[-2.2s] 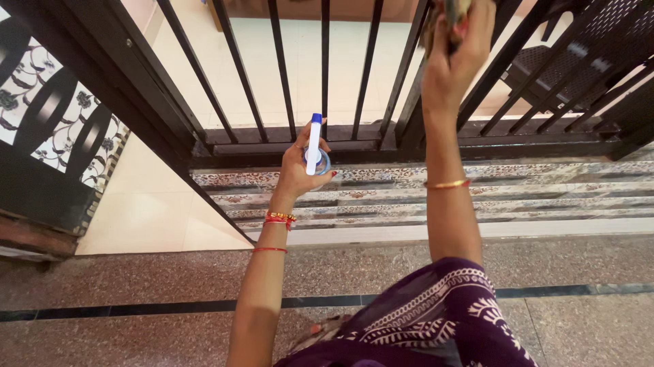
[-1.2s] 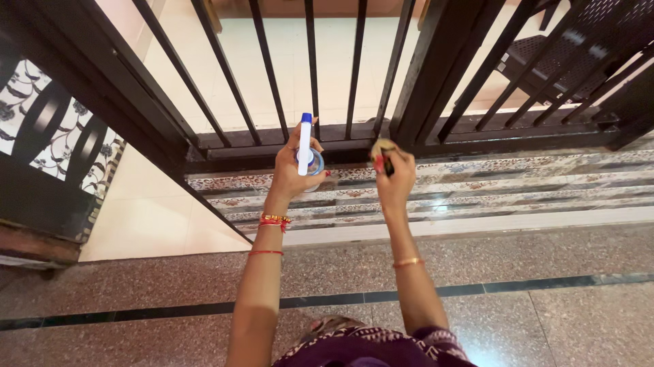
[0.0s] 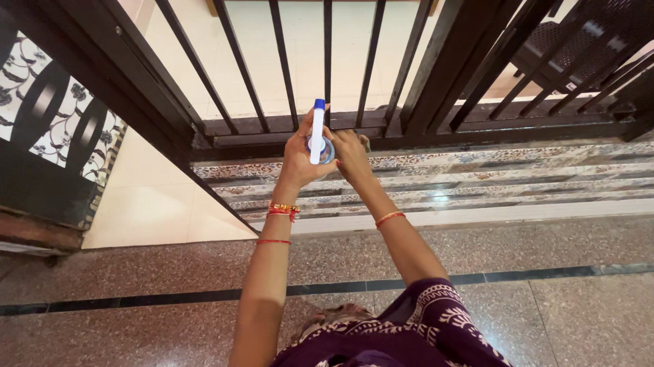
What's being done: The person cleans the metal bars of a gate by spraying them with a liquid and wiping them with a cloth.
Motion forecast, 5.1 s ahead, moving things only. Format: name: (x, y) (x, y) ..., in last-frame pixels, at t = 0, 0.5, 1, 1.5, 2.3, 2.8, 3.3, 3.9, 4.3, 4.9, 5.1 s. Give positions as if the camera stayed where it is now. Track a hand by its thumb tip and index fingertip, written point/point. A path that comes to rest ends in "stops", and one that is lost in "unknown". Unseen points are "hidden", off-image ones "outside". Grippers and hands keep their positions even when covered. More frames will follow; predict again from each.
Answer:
clear spray bottle with white and blue nozzle: (319, 141) (316, 139) (316, 138) (315, 139) (319, 139) (336, 148) (383, 137) (383, 134) (386, 134) (382, 132) (381, 131)
multicolored cleaning cloth: (362, 143) (351, 142) (345, 147) (347, 161) (403, 98) (410, 139) (450, 160) (487, 71) (472, 73) (453, 74) (528, 14)
left hand: (339, 161)/(322, 104) (334, 159)/(319, 102) (332, 159)/(317, 103) (331, 161)/(315, 103) (335, 160)/(319, 103) (351, 160)/(351, 112) (403, 154)/(398, 102) (396, 153)/(400, 114) (399, 154)/(399, 100) (395, 152)/(395, 99) (395, 151)/(394, 99)
right hand: (335, 151)/(325, 127) (339, 155)/(332, 145) (345, 146)/(341, 136) (356, 171)/(350, 158) (400, 105)/(400, 91) (410, 147)/(412, 135) (453, 163)/(459, 152) (477, 73)/(486, 55) (475, 2)/(472, 14) (450, 86)/(453, 70) (525, 29)/(552, 12)

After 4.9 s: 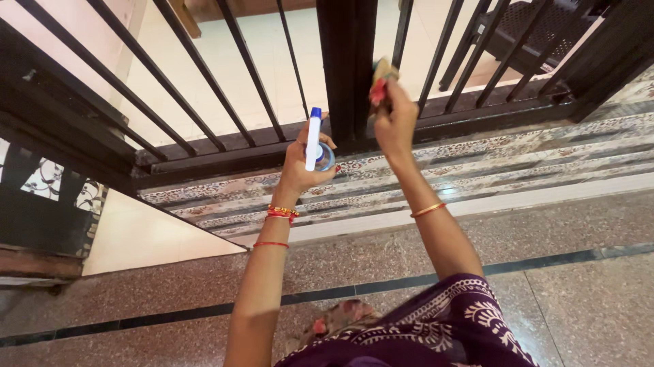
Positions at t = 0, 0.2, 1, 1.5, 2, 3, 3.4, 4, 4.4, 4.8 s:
multicolored cleaning cloth: (381, 84) (426, 22) (393, 97) (395, 115) (403, 134) (444, 32) (427, 93) (435, 126) (414, 136) (406, 136)
right hand: (381, 96)/(380, 80) (427, 37)/(447, 17) (390, 112)/(399, 90) (400, 131)/(394, 111) (399, 147)/(401, 139) (433, 35)/(429, 29) (415, 105)/(420, 92) (441, 133)/(444, 123) (409, 144)/(405, 133) (411, 148)/(400, 134)

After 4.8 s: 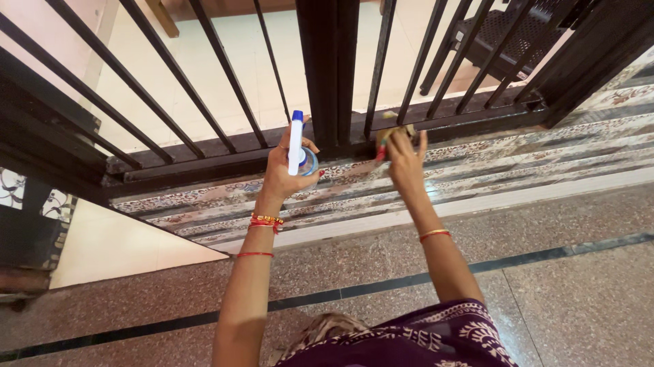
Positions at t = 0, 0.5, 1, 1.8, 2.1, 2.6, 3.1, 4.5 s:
clear spray bottle with white and blue nozzle: (299, 154) (300, 154) (298, 153) (293, 157) (292, 155) (290, 153) (294, 150) (282, 143)
multicolored cleaning cloth: (391, 140) (458, 125) (394, 143) (395, 138) (416, 135) (384, 138) stops
left hand: (319, 171)/(305, 117) (320, 172)/(306, 117) (318, 172)/(305, 118) (314, 172)/(301, 118) (314, 174)/(300, 121) (312, 172)/(298, 119) (313, 168)/(299, 114) (305, 167)/(292, 135)
right hand: (397, 152)/(385, 138) (454, 143)/(448, 127) (399, 144)/(393, 130) (392, 141)/(397, 127) (428, 129)/(423, 121) (390, 144)/(382, 129) (391, 147)/(377, 129) (392, 139)/(378, 128)

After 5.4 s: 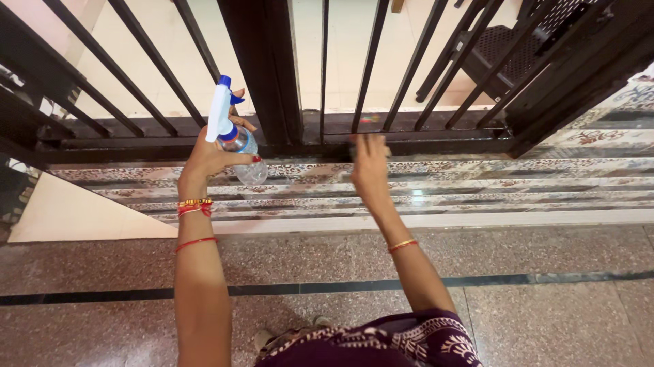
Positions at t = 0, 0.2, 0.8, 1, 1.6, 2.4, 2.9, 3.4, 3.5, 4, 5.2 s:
multicolored cleaning cloth: (360, 149) (353, 152) (408, 145) (377, 148) (401, 146) (363, 151) (361, 147) (336, 149) (363, 149) (375, 146) (335, 150)
left hand: (255, 162)/(249, 120) (256, 164)/(245, 108) (254, 162)/(247, 114) (255, 161)/(249, 121) (252, 161)/(241, 100) (255, 163)/(250, 126) stops
right hand: (364, 158)/(355, 134) (336, 157)/(326, 136) (415, 145)/(411, 133) (393, 150)/(384, 132) (413, 147)/(406, 134) (371, 147)/(366, 135) (369, 145)/(364, 134) (354, 148)/(340, 132) (376, 140)/(362, 130) (386, 148)/(375, 135) (340, 147)/(340, 129)

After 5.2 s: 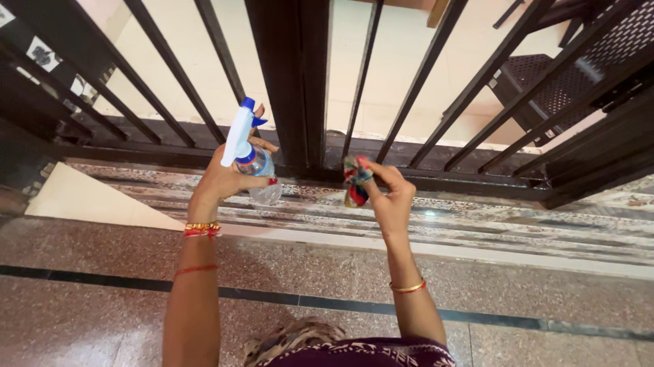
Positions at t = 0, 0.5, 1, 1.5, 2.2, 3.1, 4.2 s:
clear spray bottle with white and blue nozzle: (248, 155) (247, 158) (251, 159) (265, 162) (267, 165) (268, 164) (275, 168)
multicolored cleaning cloth: (357, 180) (323, 42) (301, 143) (309, 123) (301, 50) hidden outside
left hand: (270, 184)/(267, 144) (266, 186)/(262, 152) (266, 185)/(265, 155) (273, 192)/(278, 157) (275, 197)/(275, 131) (272, 197)/(274, 131) (275, 198)/(284, 138)
right hand: (363, 178)/(365, 160) (342, 61)/(331, 24) (304, 158)/(295, 148) (321, 124)/(299, 116) (307, 77)/(283, 45) unknown

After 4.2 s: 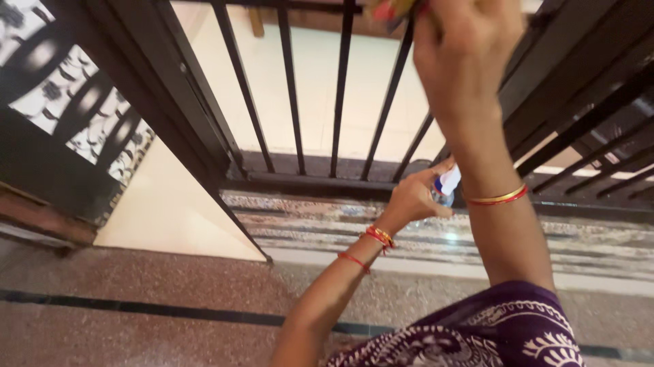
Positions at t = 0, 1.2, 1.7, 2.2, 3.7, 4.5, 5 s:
clear spray bottle with white and blue nozzle: (447, 186) (456, 167) (456, 171) (449, 175) (314, 217) (303, 230) (330, 205)
multicolored cleaning cloth: (393, 12) (323, 111) (325, 175) (339, 76) (441, 147) (395, 142) (430, 173)
left hand: (450, 214)/(454, 158) (453, 200)/(457, 150) (449, 210)/(461, 150) (451, 200)/(455, 151) (333, 249)/(336, 181) (325, 256)/(319, 193) (350, 228)/(345, 170)
right hand: (432, 6)/outside (338, 117)/(320, 97) (335, 169)/(331, 167) (343, 101)/(327, 74) (445, 155)/(440, 144) (401, 143)/(394, 131) (441, 184)/(431, 171)

